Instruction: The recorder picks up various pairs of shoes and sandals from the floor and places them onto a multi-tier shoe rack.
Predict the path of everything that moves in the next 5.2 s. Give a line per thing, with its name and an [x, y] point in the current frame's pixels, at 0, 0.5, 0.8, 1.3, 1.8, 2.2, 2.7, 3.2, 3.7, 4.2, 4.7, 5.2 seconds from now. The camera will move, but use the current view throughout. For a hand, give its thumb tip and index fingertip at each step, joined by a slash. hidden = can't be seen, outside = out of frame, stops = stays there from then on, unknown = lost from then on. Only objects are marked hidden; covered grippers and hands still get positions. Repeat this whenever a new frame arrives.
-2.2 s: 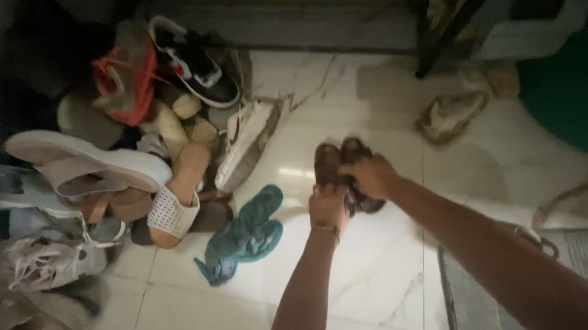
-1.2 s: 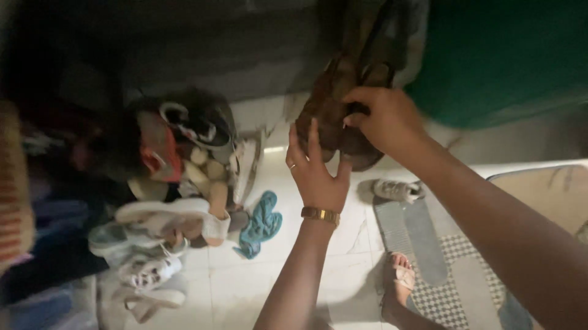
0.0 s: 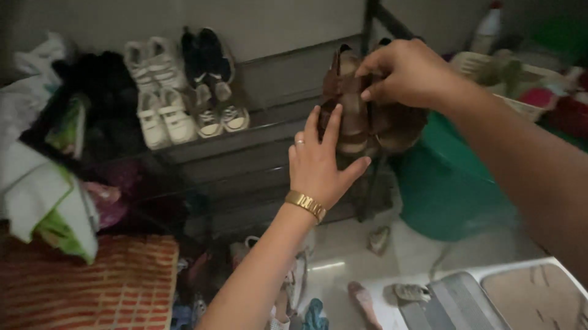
pair of brown sandals: [372, 103] [290, 81] [277, 87] [273, 95] [274, 99] [275, 100] [275, 100] [275, 100] hidden hidden hidden hidden
small white strapped sandal: [411, 292] [411, 292] [411, 292] [411, 292] [411, 292] [411, 292] [411, 292] [411, 292] [411, 292] [411, 292] [411, 292] [433, 309]
left hand: [366, 164]/[337, 105] [294, 119]/[266, 95] [278, 124]/[255, 109] [278, 126]/[253, 111] [278, 125]/[255, 110] [265, 97]/[250, 101] [314, 151]/[303, 145] [413, 180]/[399, 177] [436, 207]/[434, 210] [420, 241]/[417, 240] [405, 262]/[404, 260] [399, 266]/[391, 259]
right hand: [366, 97]/[363, 74] [286, 89]/[281, 76] [274, 96]/[272, 88] [277, 96]/[274, 73] [279, 104]/[293, 75] [298, 91]/[313, 62] [374, 148]/[383, 115] [481, 208]/[472, 179] [493, 226]/[487, 205] [452, 253]/[454, 241] [441, 300]/[431, 286] [443, 313]/[436, 305]

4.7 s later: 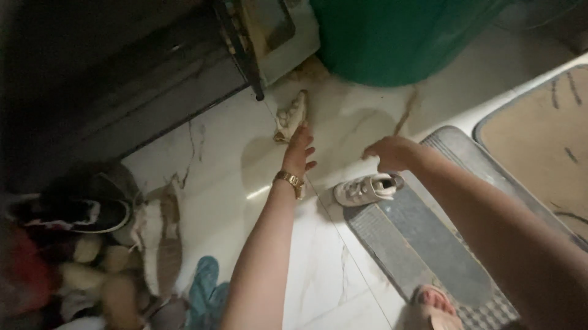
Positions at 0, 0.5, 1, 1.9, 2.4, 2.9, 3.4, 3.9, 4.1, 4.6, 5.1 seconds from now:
small white strapped sandal: [291, 117] [291, 117] [309, 140] [322, 122] [333, 134] [327, 136] [328, 138] [297, 132] [280, 133] [201, 91] hidden
small white strapped sandal: [367, 190] [368, 192] [375, 167] [370, 138] [360, 117] [316, 158] [316, 166] [296, 164] [275, 167] [181, 125] hidden
left hand: [304, 125]/[306, 125] [301, 140]/[289, 134] [311, 150]/[302, 139] [334, 155]/[344, 143] [342, 157]/[346, 149] [284, 166]/[286, 165] [295, 169]/[293, 167] [244, 157]/[241, 154] [226, 159]/[232, 149] [76, 114]/[113, 108] unknown
right hand: [378, 169]/[359, 153] [385, 188]/[372, 180] [388, 158]/[388, 160] [386, 132]/[390, 135] [383, 114]/[385, 116] [328, 143]/[334, 145] [329, 159]/[331, 131] [315, 147]/[306, 139] [296, 148]/[288, 140] [218, 94]/[196, 75] unknown

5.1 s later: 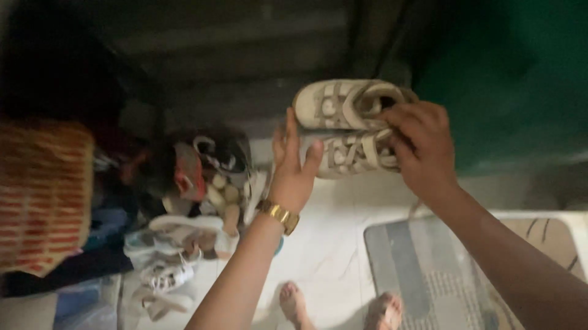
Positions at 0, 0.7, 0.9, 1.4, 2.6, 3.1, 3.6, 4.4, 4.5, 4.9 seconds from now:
small white strapped sandal: [351, 105] hidden hidden outside outside outside stops
small white strapped sandal: [358, 154] outside hidden outside outside outside stops

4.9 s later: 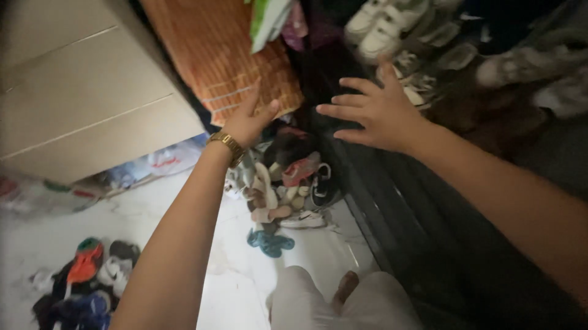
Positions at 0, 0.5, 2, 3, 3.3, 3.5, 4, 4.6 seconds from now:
dark gray shoe: hidden hidden [270, 139] [270, 139] [270, 139] [266, 139] [234, 158] [217, 148]
left hand: [280, 105]/[258, 73] [201, 166]/[200, 153] [236, 155]/[236, 153] [265, 188]/[268, 178] [271, 185]/[269, 160] [274, 163]/[273, 142] [227, 183]/[224, 184] [231, 170]/[213, 169]
right hand: [337, 134]/[321, 108] [263, 166]/[238, 145] [262, 152]/[267, 150] [279, 195]/[272, 174] [275, 192]/[275, 178] [276, 167]/[283, 159] [285, 173]/[288, 163] [279, 191]/[278, 186]

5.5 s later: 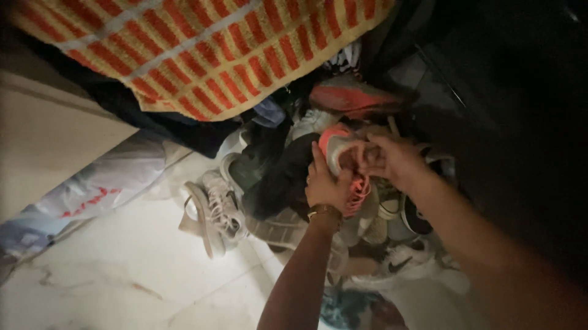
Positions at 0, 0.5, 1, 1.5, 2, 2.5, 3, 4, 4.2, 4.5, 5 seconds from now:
gray sneaker with coral laces: [349, 179] [345, 171] [325, 127] [228, 122] [179, 111] [176, 117] [184, 142] stops
dark gray shoe: [280, 179] [280, 179] [280, 179] [280, 179] [280, 179] [280, 179] [233, 123] [264, 120] [248, 115] [189, 113] [208, 126]
cream platform clog: [355, 159] [355, 159] [355, 159] [325, 100] [239, 103] [131, 181] stops
black flat with tan insole: hidden hidden hidden hidden hidden hidden [309, 138] [328, 60] [345, 96] stops
left hand: [352, 171]/[311, 141] [321, 122]/[310, 114] [305, 77]/[319, 88] [204, 88]/[208, 108] [97, 83]/[135, 81] [127, 109]/[140, 109] [278, 110]/[274, 102] [247, 125]/[249, 102] [216, 113]/[214, 102] [173, 126]/[164, 112] [237, 118]/[242, 114]
right hand: [373, 135]/[367, 144] [391, 93]/[392, 90] [376, 68]/[382, 62] [357, 71]/[374, 45] [267, 110]/[268, 98] [328, 103]/[327, 100] [317, 151]/[318, 141] [349, 46]/[360, 32] [333, 98]/[344, 59] [313, 140]/[306, 123] [315, 141]/[313, 131]

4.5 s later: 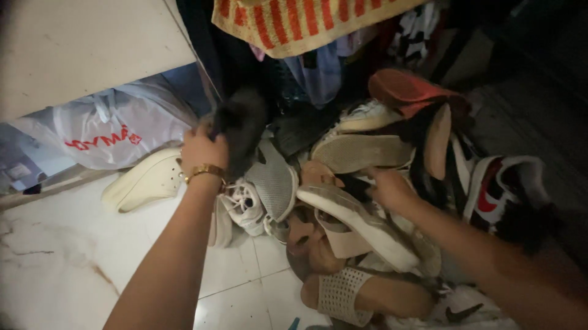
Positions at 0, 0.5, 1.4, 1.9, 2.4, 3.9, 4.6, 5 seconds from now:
dark gray shoe: [239, 128] [262, 146] stops
black, white and red Nike sneaker: [503, 197] [503, 197] [536, 189] outside [508, 156] [461, 170] [444, 175] [442, 165]
black, white and red Nike sneaker: [463, 160] [463, 160] [463, 160] [463, 160] [460, 182] [431, 195] [426, 195] [435, 191]
left hand: [214, 139]/[208, 122] [292, 144]/[297, 141] [392, 172]/[394, 169] [439, 178]/[397, 137] [390, 165]/[377, 157] [375, 179]/[367, 151] [371, 179]/[374, 151] [345, 150]/[353, 160]
right hand: [366, 188]/[360, 168] [366, 190]/[364, 178] [463, 193]/[479, 168] [483, 123]/[484, 114] [455, 212]/[469, 205] [428, 178]/[433, 150] [399, 181]/[411, 149] [420, 167]/[425, 143]

